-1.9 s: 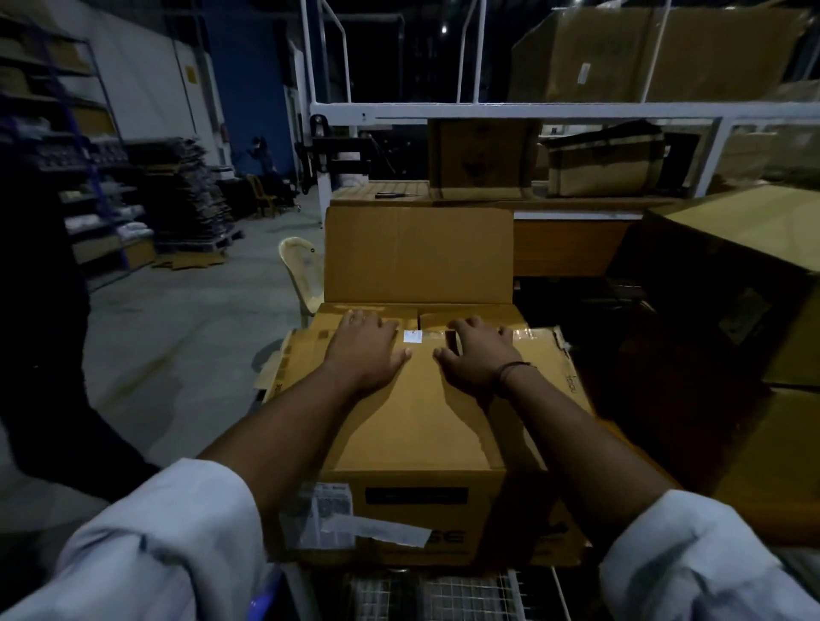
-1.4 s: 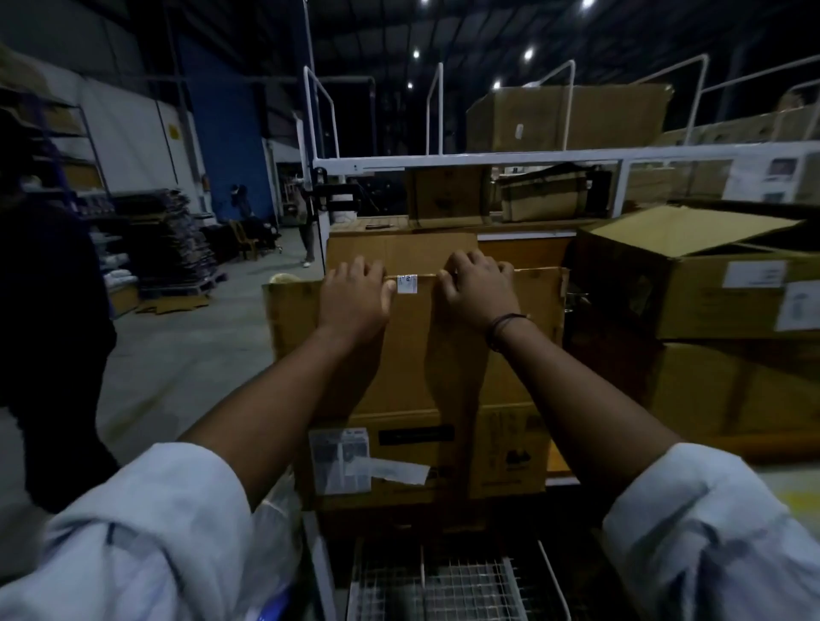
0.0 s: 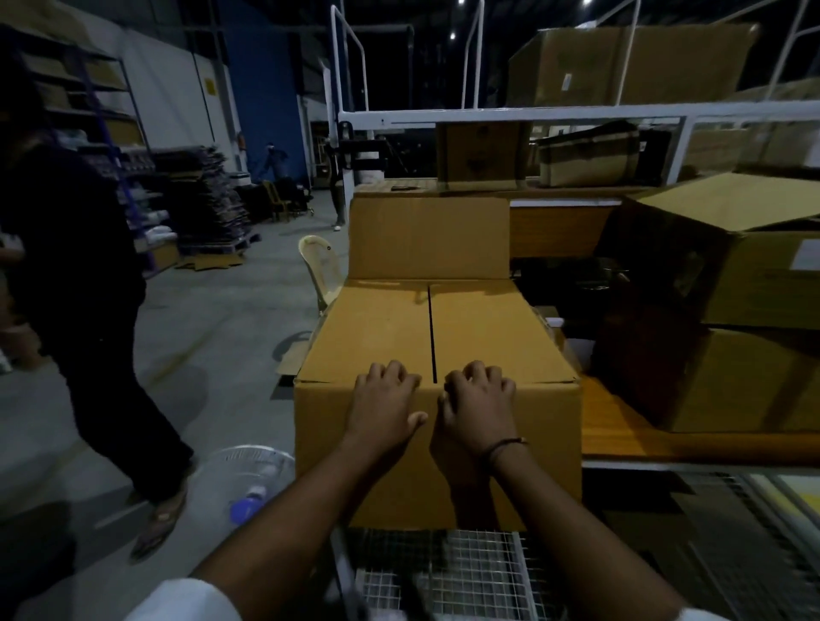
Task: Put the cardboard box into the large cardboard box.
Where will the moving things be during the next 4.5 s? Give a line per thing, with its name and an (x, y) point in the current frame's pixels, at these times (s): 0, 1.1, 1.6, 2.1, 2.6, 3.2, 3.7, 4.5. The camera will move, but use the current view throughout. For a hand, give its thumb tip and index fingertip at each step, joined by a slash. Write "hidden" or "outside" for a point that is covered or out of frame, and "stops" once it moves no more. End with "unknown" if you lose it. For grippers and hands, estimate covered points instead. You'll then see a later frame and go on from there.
large brown cardboard box: (433, 371) (443, 361) (422, 368) (422, 361) (416, 356) (416, 357) (432, 368) (415, 370)
left hand: (427, 410)/(419, 374) (334, 333)/(334, 309) (301, 346)/(298, 357) (392, 328)/(389, 318) (505, 328)/(499, 311) (554, 363)/(559, 334) (471, 364)/(470, 364) (391, 402)/(390, 376)
right hand: (445, 395)/(453, 388) (344, 307)/(332, 294) (303, 334)/(303, 327) (401, 350)/(420, 324) (524, 284)/(541, 276) (560, 342)/(556, 361) (504, 363)/(507, 352) (416, 412)/(411, 382)

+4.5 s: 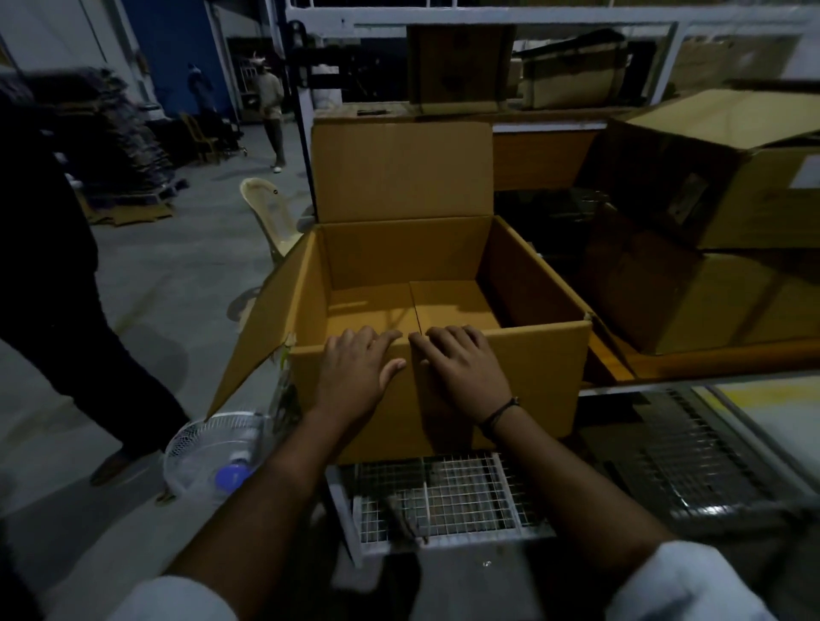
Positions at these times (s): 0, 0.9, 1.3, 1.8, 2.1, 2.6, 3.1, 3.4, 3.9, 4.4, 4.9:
large brown cardboard box: (423, 320) (416, 327) (428, 370) stops
open-flapped cardboard box with two white labels: (717, 173) (717, 173) (717, 173) (717, 173) (717, 173) (761, 191) (745, 197) (733, 197) (732, 199) (700, 215) (539, 225)
left hand: (402, 357)/(395, 329) (439, 365)/(425, 319) (615, 311)/(600, 258) (778, 232)/(777, 174) (804, 208)/(812, 123) (722, 213)/(741, 141) (684, 206)/(684, 139) (678, 200)/(665, 139) (688, 205)/(677, 137) (651, 217)/(641, 140) (470, 253)/(445, 171)
right hand: (429, 365)/(419, 333) (527, 358)/(522, 314) (645, 315)/(647, 270) outside outside outside outside outside outside outside (653, 281)/(727, 199)

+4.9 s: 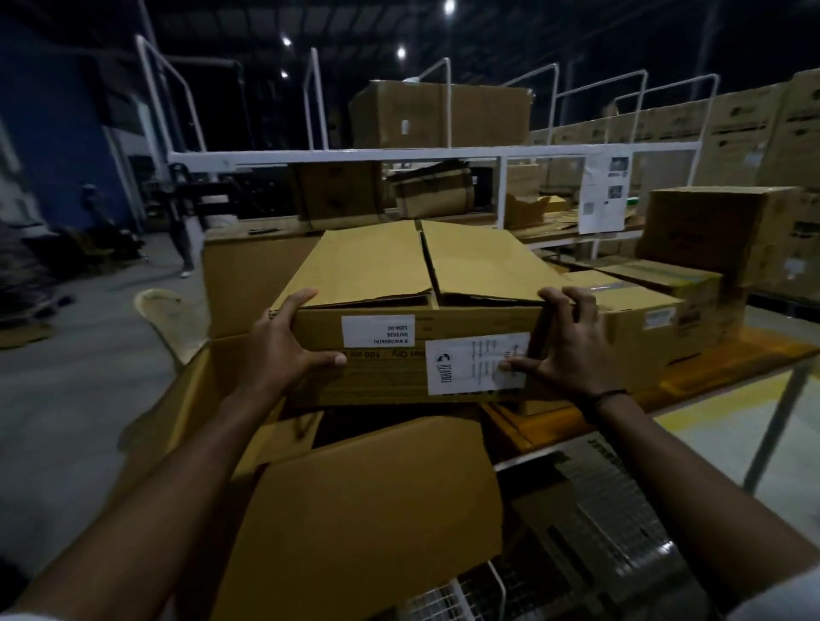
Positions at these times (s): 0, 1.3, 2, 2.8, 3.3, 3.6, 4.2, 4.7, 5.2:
open-flapped cardboard box with two white labels: (420, 320) (315, 387) (321, 384) (335, 384) (329, 382) (327, 384) (336, 384) (334, 382) (319, 387)
left hand: (348, 363)/(316, 292) (270, 449)/(249, 418) (404, 395)/(393, 375) (474, 378)/(460, 365) (481, 377)/(459, 365) (487, 375)/(461, 358) (454, 372)/(430, 365) (319, 407)/(312, 375) (171, 402)/(165, 384)
right hand: (506, 365)/(540, 294) (386, 413)/(403, 379) (422, 382)/(419, 345) (479, 374)/(471, 368) (477, 379)/(466, 373) (486, 378)/(476, 372) (460, 355)/(458, 340) (315, 379)/(308, 362) (162, 408)/(161, 386)

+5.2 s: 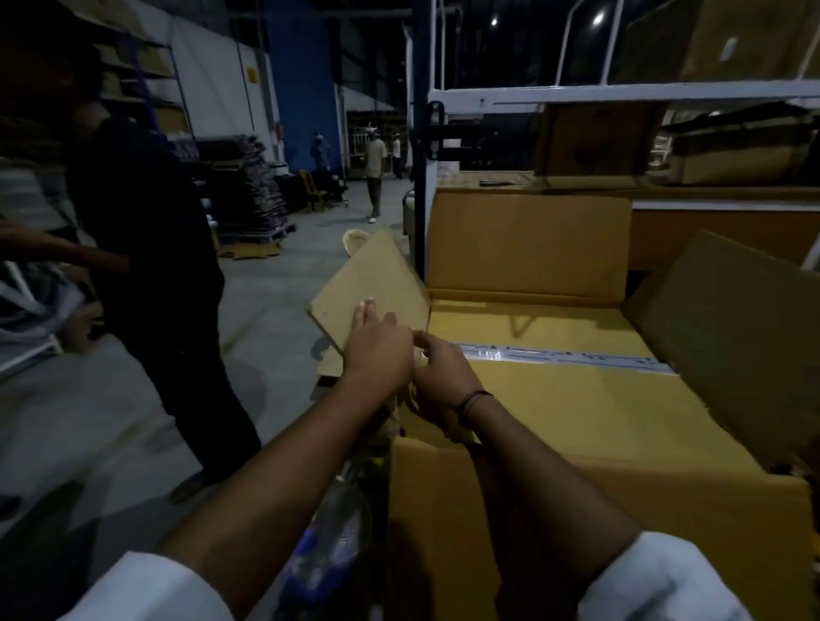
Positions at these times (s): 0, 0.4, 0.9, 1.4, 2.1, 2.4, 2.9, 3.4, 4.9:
open-flapped cardboard box with two white labels: (551, 378) (540, 374) (546, 374) (541, 369) (560, 371) (574, 375) (576, 435) (579, 435) (573, 428)
left hand: (412, 352)/(405, 331) (363, 375)/(375, 363) (395, 356)/(397, 349) (467, 342)/(473, 316) (507, 277)/(490, 300) (525, 268)/(492, 295) (572, 536)/(534, 435) (555, 543)/(537, 437) (524, 482)/(489, 453)
right hand: (405, 356)/(403, 333) (379, 377)/(382, 371) (439, 352)/(453, 331) (524, 345)/(538, 349) (561, 281)/(562, 293) (574, 279)/(590, 297) (614, 545)/(598, 443) (584, 563)/(613, 440) (636, 504)/(645, 447)

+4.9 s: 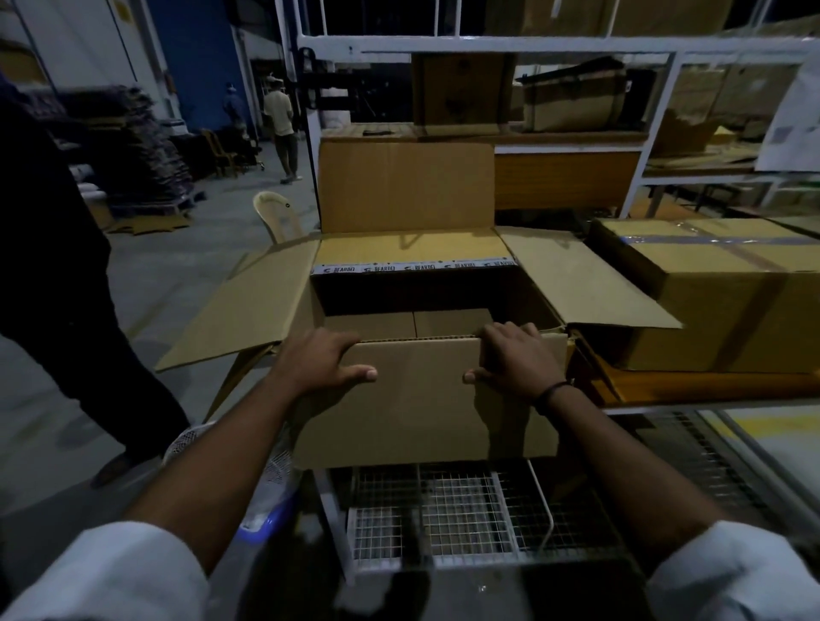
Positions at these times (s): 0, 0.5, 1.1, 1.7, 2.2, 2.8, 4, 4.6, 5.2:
open-flapped cardboard box with two white labels: (420, 327) (421, 328) (417, 326) (414, 315) (403, 312) (415, 316) (415, 295) (414, 303) (410, 318)
left hand: (379, 369)/(356, 354) (384, 376)/(356, 352) (404, 355)/(386, 333) (401, 353)/(389, 343) (389, 296)/(377, 305) (393, 300)/(387, 282) (399, 239)/(405, 192) (385, 243)/(383, 194) (388, 245)/(385, 194)
right hand: (463, 373)/(474, 334) (423, 390)/(441, 337) (415, 366)/(434, 335) (401, 351)/(416, 322) (388, 290)/(404, 287) (435, 287)/(444, 284) (417, 227)/(414, 194) (447, 229)/(445, 195) (449, 243)/(460, 203)

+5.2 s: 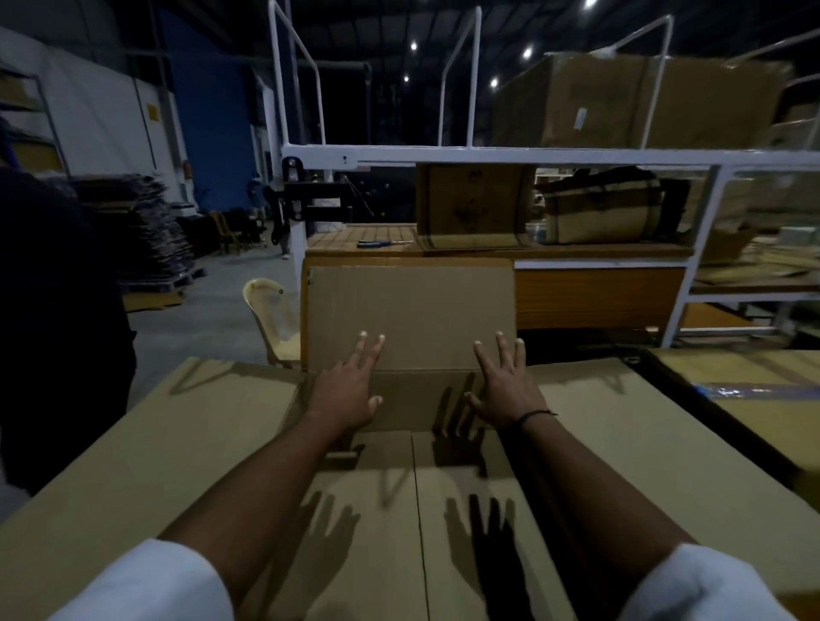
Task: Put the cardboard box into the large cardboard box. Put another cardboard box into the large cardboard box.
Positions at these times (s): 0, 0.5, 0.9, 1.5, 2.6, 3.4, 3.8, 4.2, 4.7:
cardboard box with crossed brown and blue tape: (756, 410) (756, 410) (756, 410) (756, 410) outside outside outside outside outside
left hand: (383, 397)/(380, 331) (444, 446)/(436, 364) (587, 465)/(569, 398) outside/(819, 423) outside/(815, 424) outside outside/(815, 328) outside/(810, 352) outside/(797, 371)
right hand: (466, 394)/(479, 340) (493, 444)/(509, 373) (613, 467)/(637, 397) outside outside outside outside outside outside

